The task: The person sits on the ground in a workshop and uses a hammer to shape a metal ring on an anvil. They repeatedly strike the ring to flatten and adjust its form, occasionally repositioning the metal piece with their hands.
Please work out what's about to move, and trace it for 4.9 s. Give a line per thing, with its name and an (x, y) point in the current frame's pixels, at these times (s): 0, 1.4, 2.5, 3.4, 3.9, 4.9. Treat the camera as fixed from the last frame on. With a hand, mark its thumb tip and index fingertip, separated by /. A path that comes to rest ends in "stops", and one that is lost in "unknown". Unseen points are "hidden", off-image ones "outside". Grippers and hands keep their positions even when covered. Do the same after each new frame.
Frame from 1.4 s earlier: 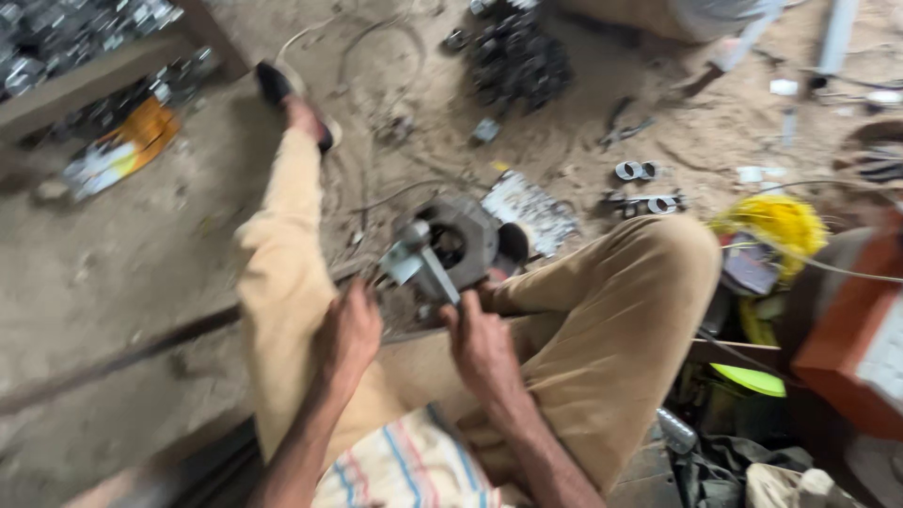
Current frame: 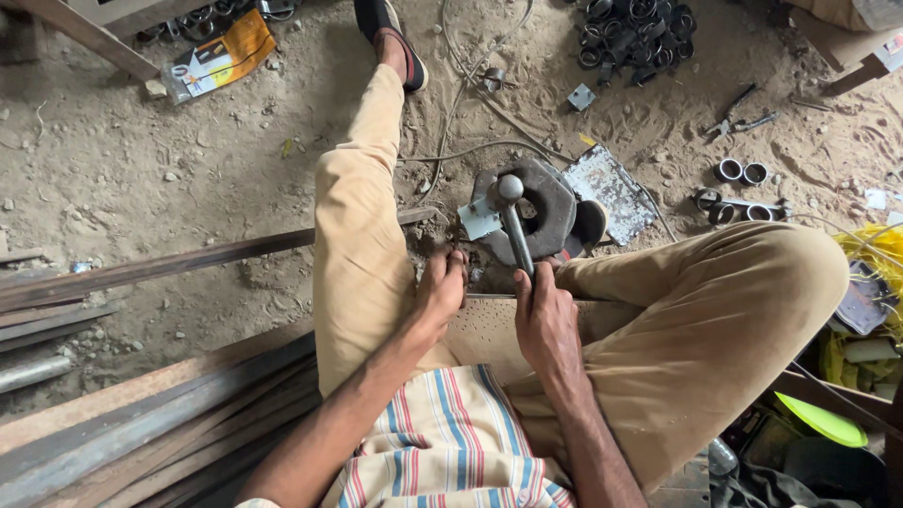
thin rusty metal rod: (456, 240) (437, 239) (459, 235) (459, 230) (459, 231) (455, 252)
left hand: (457, 253)/(465, 264) (440, 257)/(447, 260) (459, 248)/(460, 251) (459, 240)/(455, 248) (461, 238)/(456, 250) (460, 271)/(468, 275)

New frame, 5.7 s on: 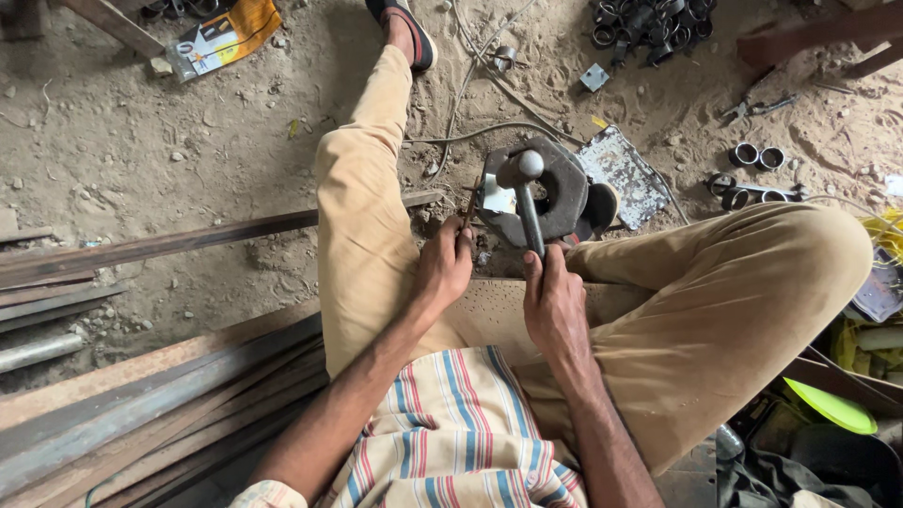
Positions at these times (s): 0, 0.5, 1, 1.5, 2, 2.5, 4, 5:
large ball-peen hammer: (529, 214) (526, 214) (521, 214) (518, 213) (529, 215) (512, 211) stops
right hand: (531, 255)/(538, 262) (528, 257)/(536, 264) (524, 258)/(533, 259) (523, 258)/(537, 260) (537, 259)/(553, 209) (521, 261)/(524, 214) (518, 270)/(525, 223) (524, 261)/(528, 218)

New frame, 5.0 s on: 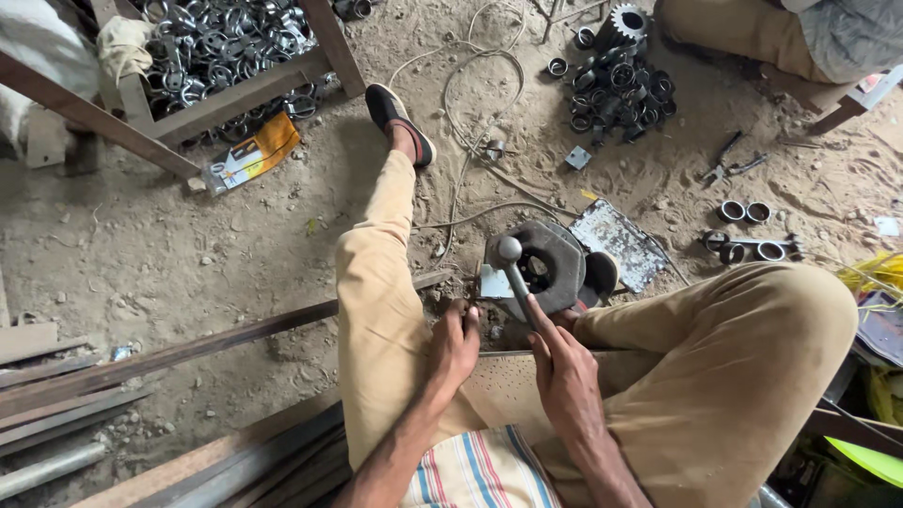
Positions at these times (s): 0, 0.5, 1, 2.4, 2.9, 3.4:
large ball-peen hammer: (519, 289) (521, 288) (675, 374) outside outside (755, 495)
thin rusty metal rod: (473, 294) (471, 295) (463, 310) (472, 288) (467, 294) (435, 315)
left hand: (473, 309)/(470, 309) (472, 310)/(468, 310) (463, 319)/(464, 324) (471, 316)/(470, 317) (466, 318)/(468, 325) (436, 332)/(443, 339)
right hand: (535, 338)/(534, 297) (536, 338)/(535, 298) (681, 439)/(716, 402) outside outside (764, 493)/(775, 475)

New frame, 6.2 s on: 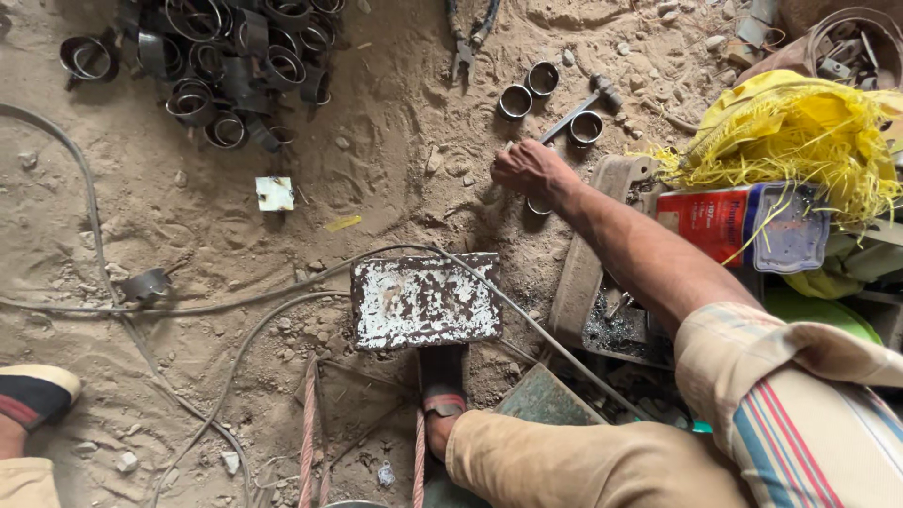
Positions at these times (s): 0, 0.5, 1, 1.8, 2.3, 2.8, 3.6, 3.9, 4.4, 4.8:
small slim-handled hammer: (567, 120) hidden hidden (433, 379) (450, 382) (465, 404) outside outside outside outside
right hand: (531, 171)/(501, 159) (550, 93)/(548, 80) unknown

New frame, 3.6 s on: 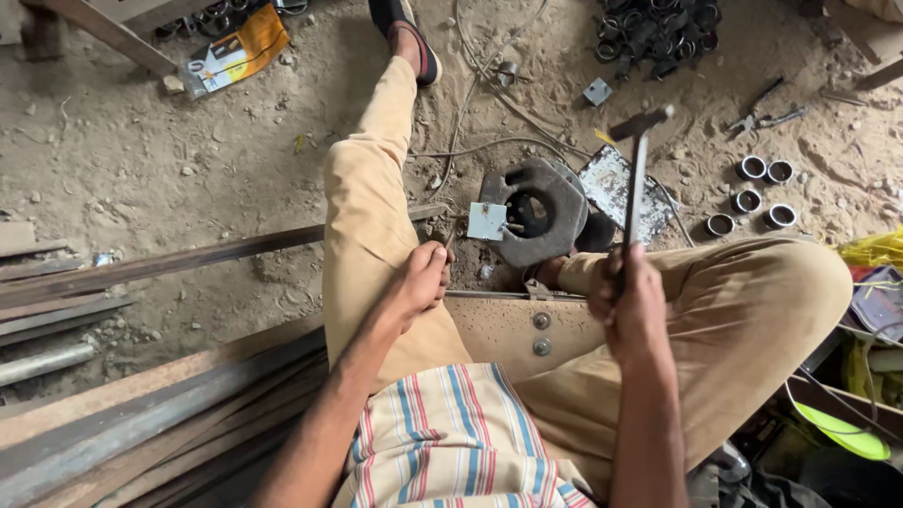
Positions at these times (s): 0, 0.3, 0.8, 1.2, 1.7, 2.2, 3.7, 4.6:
small slim-handled hammer: (635, 190) (621, 224) (662, 224) (615, 214) (627, 219) (602, 235) (611, 228) (619, 217)
metal ring with square plate: (487, 222) (509, 214) (528, 222) (528, 222) (528, 222) (524, 216) (530, 214) (520, 212)
thin rusty metal rod: (450, 237) (477, 229) (483, 225) (506, 208) (511, 203) (521, 222) (527, 236) (506, 234)
left hand: (444, 250)/(450, 265) (462, 247)/(467, 264) (467, 246)/(472, 256) (500, 207)/(490, 213) (499, 203)/(490, 212) (500, 220)/(491, 229) (521, 258)/(530, 261) (496, 262)/(507, 265)
right hand: (642, 243)/(618, 269) (623, 279)/(603, 303) (638, 267)/(621, 272) (620, 262)/(595, 272) (631, 271)/(604, 285) (619, 290)/(598, 315) (619, 279)/(597, 298) (625, 276)/(600, 299)

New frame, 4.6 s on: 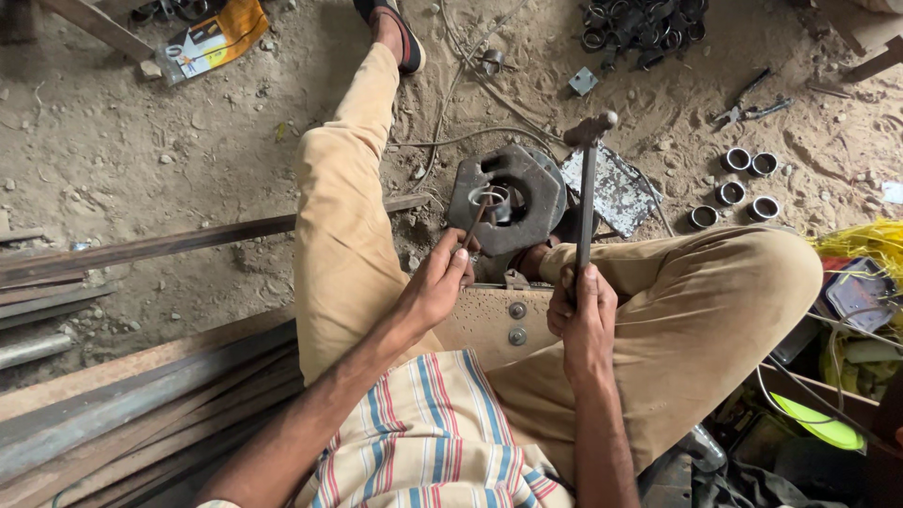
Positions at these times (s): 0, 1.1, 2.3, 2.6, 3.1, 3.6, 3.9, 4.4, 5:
small slim-handled hammer: (587, 205) (562, 206) (501, 232) (535, 227) (546, 230) stops
metal ring with square plate: (491, 200) (468, 200) (468, 200) (468, 200) (468, 200) (469, 201) (469, 201) (468, 193) (475, 178)
thin rusty metal rod: (476, 223) (431, 216) (437, 211) (426, 209) (427, 202) (448, 207) stops
left hand: (465, 251)/(476, 254) (418, 236)/(422, 241) (423, 235)/(423, 238) (417, 234)/(420, 239) (417, 230)/(419, 235) (435, 227)/(433, 235) (436, 214)/(439, 227) (425, 223)/(441, 235) (434, 219)/(449, 234)
right hand: (593, 266)/(568, 289) (563, 272)/(556, 251) (532, 292)/(523, 252) (551, 284)/(552, 247) (559, 279)/(563, 243) stops

